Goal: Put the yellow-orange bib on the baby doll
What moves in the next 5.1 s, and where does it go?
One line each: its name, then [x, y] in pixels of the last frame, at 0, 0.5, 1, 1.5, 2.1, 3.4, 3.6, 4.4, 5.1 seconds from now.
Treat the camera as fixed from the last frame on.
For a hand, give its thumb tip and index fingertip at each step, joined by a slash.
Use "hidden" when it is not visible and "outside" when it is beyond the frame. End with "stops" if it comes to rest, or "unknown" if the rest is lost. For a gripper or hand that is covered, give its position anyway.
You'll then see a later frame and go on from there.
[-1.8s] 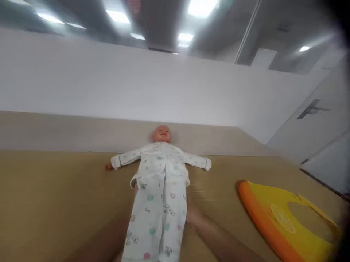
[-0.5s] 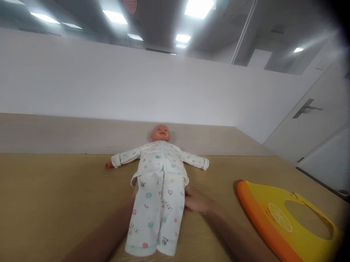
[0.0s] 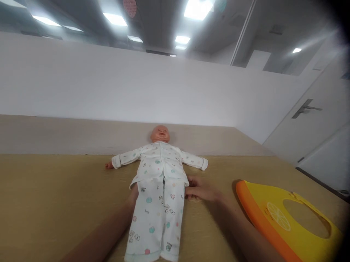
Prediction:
right hand: [185, 193]/[182, 192] [186, 184]/[189, 187] [181, 184]/[184, 187] [180, 185]/[180, 185] [185, 180]/[181, 176] [160, 235]/[166, 235] [162, 237]/[171, 239] [192, 186]/[190, 183] [192, 187]/[194, 192]

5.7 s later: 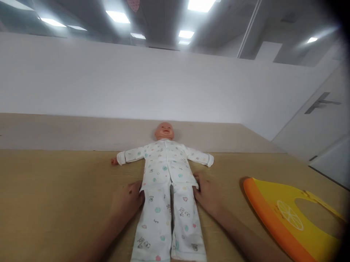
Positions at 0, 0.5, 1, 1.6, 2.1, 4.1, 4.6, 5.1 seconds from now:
left hand: [142, 189]/[143, 192] [140, 191]/[143, 173] [141, 192]/[147, 172] [148, 187]/[154, 177] [163, 186]/[169, 185] unknown

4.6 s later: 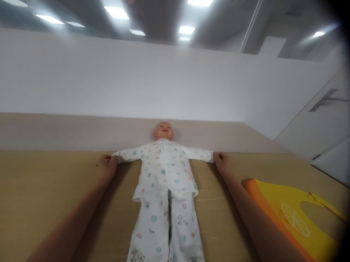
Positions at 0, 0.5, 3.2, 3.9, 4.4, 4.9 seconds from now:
yellow-orange bib: [295, 221] [295, 221] hidden [218, 138] [167, 145] [165, 150]
left hand: [117, 157]/[115, 159] [130, 170]/[128, 167] [136, 185]/[139, 179] [132, 162]/[133, 166] [140, 130]/[151, 137] [151, 133]/[150, 137]
right hand: [215, 151]/[214, 157] [206, 161]/[207, 159] unknown

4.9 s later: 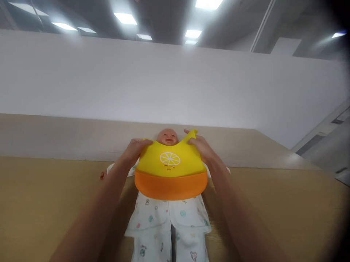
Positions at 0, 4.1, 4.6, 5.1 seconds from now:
baby doll in white pajamas: [170, 205] [166, 195] [168, 197] [168, 197]
yellow-orange bib: [170, 165] [176, 177] [178, 179] [179, 179]
left hand: [154, 142]/[153, 146] [160, 143]/[163, 143] unknown
right hand: [189, 143]/[184, 132] [176, 143]/[174, 142] [178, 142]/[175, 141] [176, 139]/[174, 139]

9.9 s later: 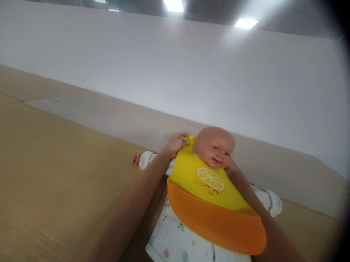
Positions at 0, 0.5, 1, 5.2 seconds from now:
left hand: [192, 143]/[187, 137] [193, 142]/[193, 136] [193, 136]/[195, 146] [191, 145]/[192, 143]

